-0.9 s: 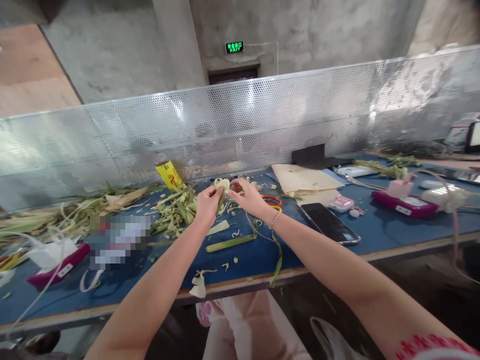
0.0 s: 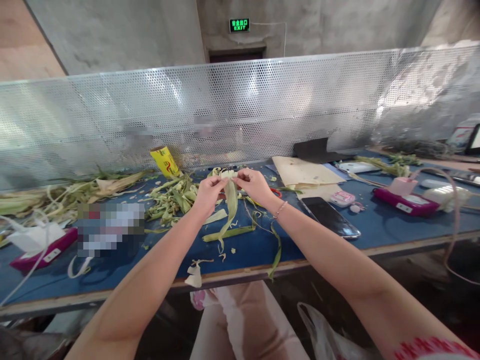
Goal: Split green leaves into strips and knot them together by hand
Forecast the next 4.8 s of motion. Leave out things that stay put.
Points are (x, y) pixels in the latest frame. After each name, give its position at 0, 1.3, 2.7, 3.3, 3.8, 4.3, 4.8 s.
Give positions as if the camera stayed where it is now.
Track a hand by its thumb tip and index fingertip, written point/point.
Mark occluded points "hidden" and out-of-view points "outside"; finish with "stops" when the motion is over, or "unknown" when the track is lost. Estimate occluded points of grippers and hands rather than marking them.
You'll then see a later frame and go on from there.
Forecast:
pale green corn husk leaf: (232, 198) (231, 199) (224, 196) (225, 187) (239, 203) (236, 183) (234, 184)
left hand: (231, 179)/(228, 184) (232, 183)/(228, 188) (220, 176)/(217, 179) (213, 175)/(212, 181) (231, 180)/(229, 187) (209, 176)/(211, 180) (233, 185)/(227, 184)
right hand: (231, 179)/(236, 183) (232, 180)/(236, 183) (232, 180)/(235, 184) (244, 165)/(245, 166) (231, 180)/(233, 183) (240, 169)/(240, 171) (229, 185)/(234, 187)

